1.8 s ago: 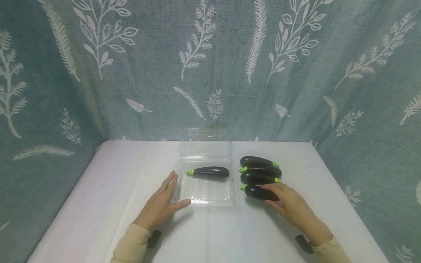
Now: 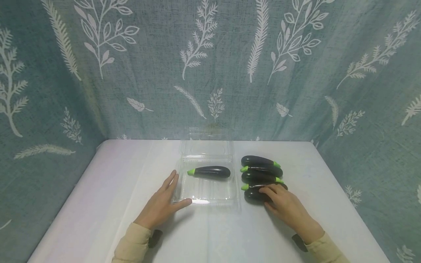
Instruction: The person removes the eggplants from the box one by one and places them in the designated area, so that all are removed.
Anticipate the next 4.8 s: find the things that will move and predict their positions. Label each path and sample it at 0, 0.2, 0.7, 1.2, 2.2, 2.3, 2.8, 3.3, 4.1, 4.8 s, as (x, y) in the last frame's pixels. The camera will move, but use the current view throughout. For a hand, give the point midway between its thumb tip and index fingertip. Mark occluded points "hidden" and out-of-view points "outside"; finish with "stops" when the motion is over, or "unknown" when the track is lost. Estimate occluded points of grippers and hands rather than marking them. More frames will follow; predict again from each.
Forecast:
right hand: (257, 195) (257, 194) (256, 194) (255, 192) (239, 183) (236, 182) (227, 181) (221, 173) (212, 169) (208, 169)

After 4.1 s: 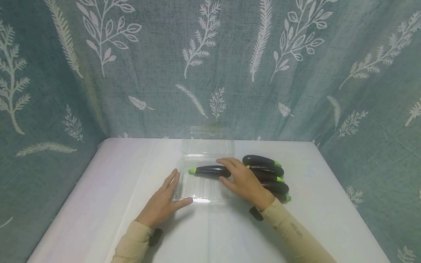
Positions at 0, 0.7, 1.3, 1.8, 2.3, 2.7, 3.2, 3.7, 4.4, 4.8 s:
dark eggplant with green stem: (211, 171) (211, 171) (211, 171) (210, 172) (210, 176) (209, 179) (209, 179) (210, 173) (223, 169) (238, 170)
right hand: (213, 168) (209, 169) (207, 170) (207, 173) (207, 177) (207, 179) (207, 178) (209, 173) (222, 170) (238, 172)

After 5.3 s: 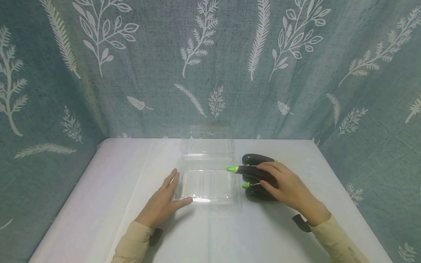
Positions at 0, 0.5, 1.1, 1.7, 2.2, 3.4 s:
dark eggplant with green stem: (253, 173) (266, 180) (270, 195) (272, 204) (272, 208) (273, 210)
right hand: (253, 174) (266, 180) (269, 196) (272, 204) (271, 207) (275, 173)

